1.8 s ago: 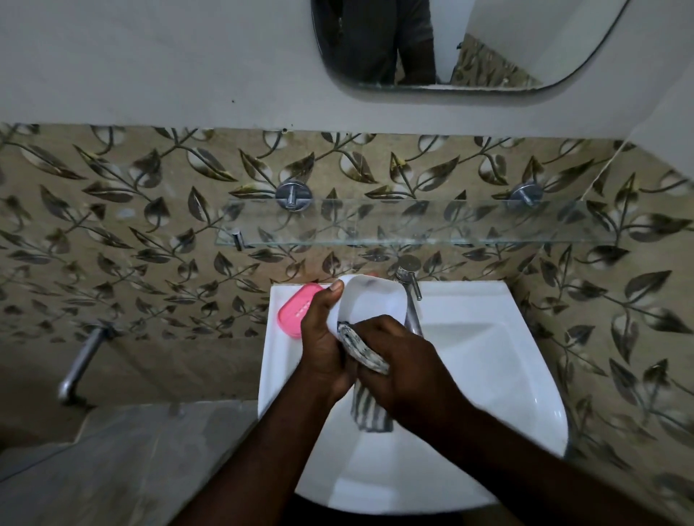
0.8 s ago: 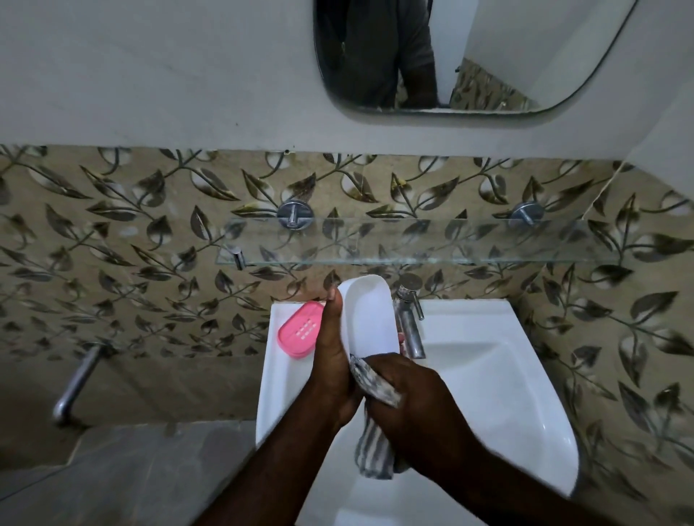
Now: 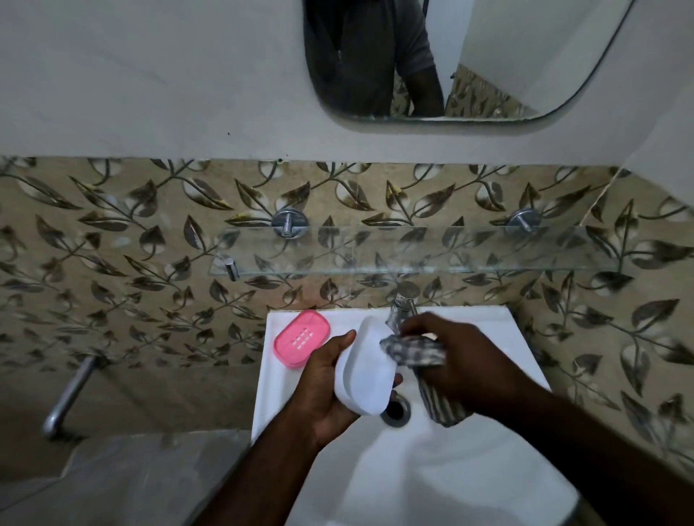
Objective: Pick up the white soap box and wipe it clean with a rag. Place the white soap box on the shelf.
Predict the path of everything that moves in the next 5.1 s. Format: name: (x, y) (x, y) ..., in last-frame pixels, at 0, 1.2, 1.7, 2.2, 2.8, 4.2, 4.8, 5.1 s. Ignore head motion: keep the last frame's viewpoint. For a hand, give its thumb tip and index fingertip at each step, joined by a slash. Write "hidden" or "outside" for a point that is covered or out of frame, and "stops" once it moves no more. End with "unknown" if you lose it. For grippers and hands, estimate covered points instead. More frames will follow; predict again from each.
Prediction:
white soap box: (365, 367) (374, 342) (359, 349) (372, 337) (376, 336) (499, 237) stops
striped rag: (426, 369) (380, 398) (372, 359) (362, 374) (400, 378) (542, 266) (509, 332) (436, 391)
left hand: (356, 331)/(389, 344) (358, 316)/(384, 317) (350, 312)/(382, 320) (352, 315)/(379, 335) (373, 303)/(391, 303) (474, 217)/(464, 220) (485, 273)/(499, 279) (413, 335)/(408, 362)
right hand: (416, 360)/(399, 335) (362, 384)/(365, 382) (374, 341)/(359, 326) (345, 393)/(331, 371) (385, 333)/(395, 341) (534, 260)/(528, 234) (500, 297)/(493, 280) (422, 359)/(410, 355)

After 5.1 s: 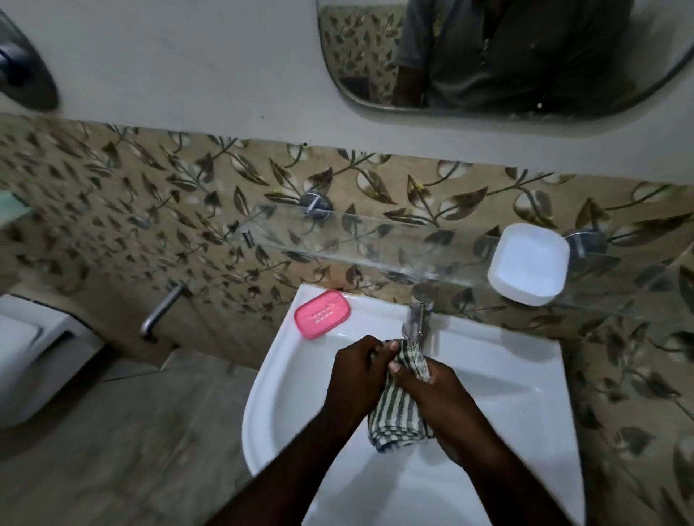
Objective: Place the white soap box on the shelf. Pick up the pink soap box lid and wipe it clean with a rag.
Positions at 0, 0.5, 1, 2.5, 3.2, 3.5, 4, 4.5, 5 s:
pink slotted soap box lid: (322, 313) (323, 315) (328, 317) (345, 310) (337, 305) (337, 301) (312, 307) (340, 292) (327, 337)
striped rag: (398, 401) (350, 367) (364, 365) (382, 361) (367, 342) (367, 340) (371, 333) (373, 344) (375, 358)
left hand: (394, 340)/(384, 365) (323, 340)/(292, 297) (314, 339)/(296, 295) (304, 324)/(304, 305) (294, 326)/(289, 314) (314, 317)/(322, 294) (297, 296)/(333, 303) (335, 292)/(340, 277) (294, 302)/(342, 306)
right hand: (390, 365)/(383, 357) (341, 356)/(348, 346) (361, 333)/(357, 330) (387, 321)/(385, 302) (368, 303)/(364, 284) (368, 304)/(360, 282) (361, 313)/(391, 264) (364, 334)/(374, 314) (377, 316)/(375, 312)

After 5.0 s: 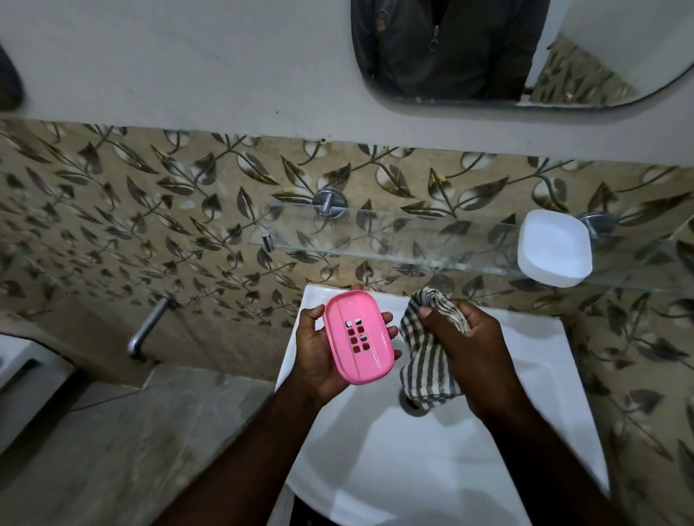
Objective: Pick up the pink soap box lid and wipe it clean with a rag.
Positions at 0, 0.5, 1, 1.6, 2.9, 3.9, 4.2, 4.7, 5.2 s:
pink slotted soap box lid: (358, 336) (364, 334) (368, 329) (381, 307) (370, 311) (370, 313) (374, 303) (385, 299) (389, 299)
striped rag: (427, 352) (397, 348) (399, 395) (377, 380) (410, 381) (388, 349) (393, 376) (398, 363) (398, 397)
left hand: (328, 304)/(378, 303) (359, 292)/(399, 297) (337, 292)/(396, 305) (369, 291)/(417, 304) (338, 273)/(405, 285) (366, 275)/(405, 295) (351, 264)/(397, 282) (365, 271)/(417, 291) (361, 261)/(394, 276)
right hand: (424, 311)/(420, 307) (385, 308)/(385, 298) (367, 352)/(369, 349) (364, 319)/(362, 319) (371, 326)/(382, 344) (377, 311)/(369, 286) (378, 370)/(358, 346) (383, 314)/(383, 313) (372, 356)/(367, 347)

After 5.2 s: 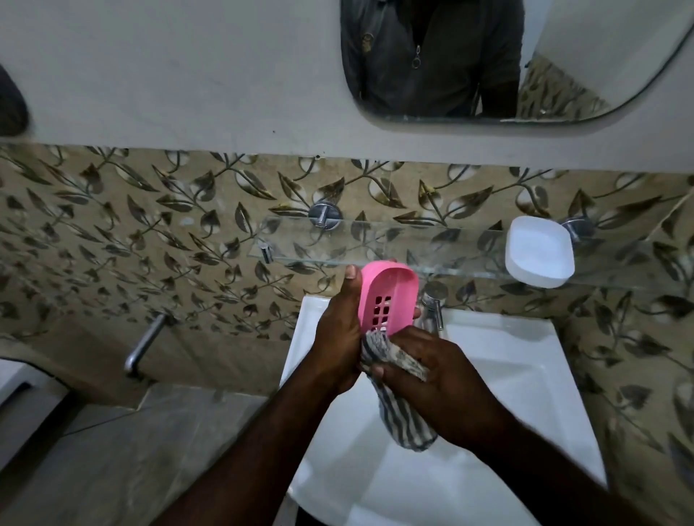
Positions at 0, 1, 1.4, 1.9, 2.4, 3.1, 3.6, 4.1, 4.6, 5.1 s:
pink slotted soap box lid: (386, 305) (384, 317) (375, 316) (359, 315) (364, 309) (367, 295) (360, 304) (346, 285) (354, 309) (363, 316)
striped rag: (398, 396) (385, 369) (399, 389) (379, 350) (382, 343) (381, 342) (384, 344) (365, 383) (363, 378) (375, 364)
left hand: (358, 269)/(390, 283) (364, 270)/(388, 280) (377, 289)/(397, 304) (354, 306)/(365, 272) (355, 299)/(370, 270) (357, 277)/(373, 269) (344, 281)/(365, 281) (341, 267)/(377, 275) (345, 283)/(383, 304) (365, 283)/(391, 303)
right hand: (372, 358)/(367, 349) (397, 374)/(376, 359) (366, 354)/(379, 352) (383, 358)/(363, 330) (374, 342)/(363, 324) (370, 339)/(355, 317) (390, 348)/(370, 318) (354, 342)/(342, 317) (363, 374)/(348, 356) (391, 370)/(358, 350)

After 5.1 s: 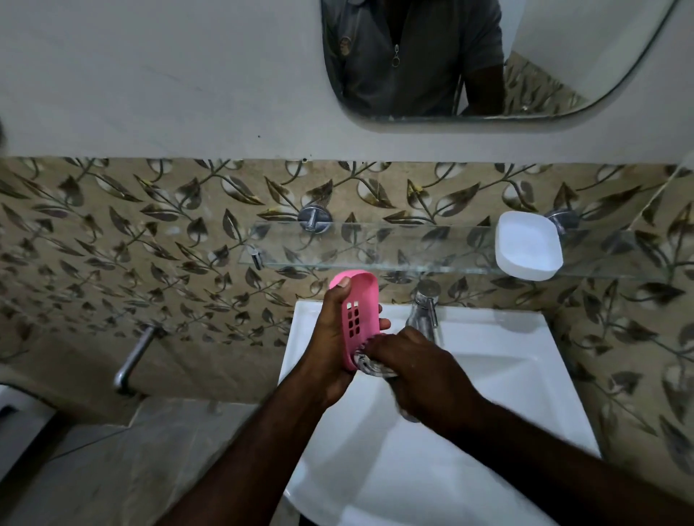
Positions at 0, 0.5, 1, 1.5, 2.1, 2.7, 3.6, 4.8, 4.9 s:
pink slotted soap box lid: (358, 318) (353, 325) (358, 321) (363, 328) (378, 333) (379, 333) (390, 321) (393, 297) (397, 302)
striped rag: (373, 365) (374, 370) (378, 363) (384, 393) (404, 343) (401, 357) (410, 346) (405, 399) (409, 412)
left hand: (359, 285)/(385, 303) (341, 290)/(375, 307) (344, 282)/(379, 304) (344, 283)/(385, 310) (365, 287)/(413, 305) (370, 287)/(410, 304) (379, 272)/(410, 297) (381, 275)/(408, 275) (383, 283)/(408, 275)
right hand: (390, 371)/(356, 352) (385, 372)/(357, 353) (402, 367)/(370, 350) (385, 385)/(361, 365) (391, 311)/(387, 289) (389, 328)/(396, 324) (410, 339)/(393, 322) (397, 345)/(389, 343) (406, 359)/(394, 355)

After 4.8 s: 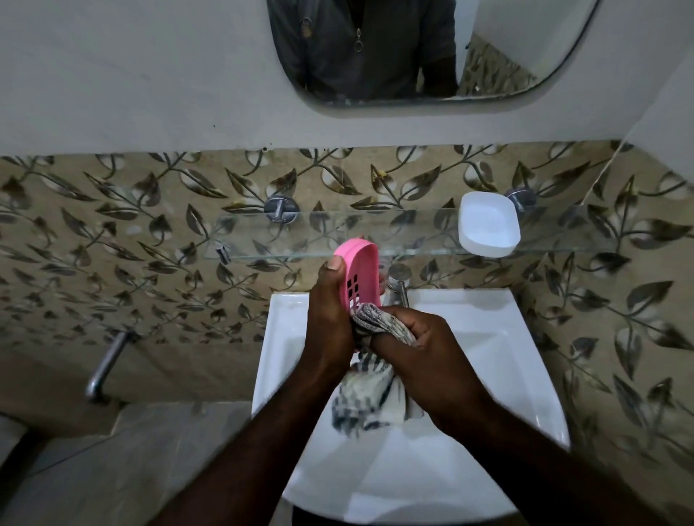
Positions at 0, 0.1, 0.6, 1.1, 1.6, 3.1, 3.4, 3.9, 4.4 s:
pink slotted soap box lid: (358, 282) (362, 287) (350, 291) (358, 276) (350, 270) (346, 297) (340, 303) (337, 320) (343, 349)
striped rag: (371, 380) (376, 391) (369, 373) (390, 360) (374, 353) (366, 354) (373, 362) (364, 370) (395, 361)
left hand: (343, 260)/(372, 260) (345, 268)/(372, 259) (330, 264)/(358, 272) (375, 279)/(359, 264) (357, 274)/(379, 268) (340, 285)/(371, 294) (353, 285)/(363, 290) (342, 287)/(362, 269) (345, 324)/(368, 272)
right hand: (362, 328)/(354, 327) (372, 342)/(360, 338) (372, 349)/(352, 328) (365, 321)/(365, 313) (351, 318)/(341, 295) (354, 354)/(338, 323) (352, 329)/(347, 320) (366, 376)/(341, 346) (383, 333)/(362, 310)

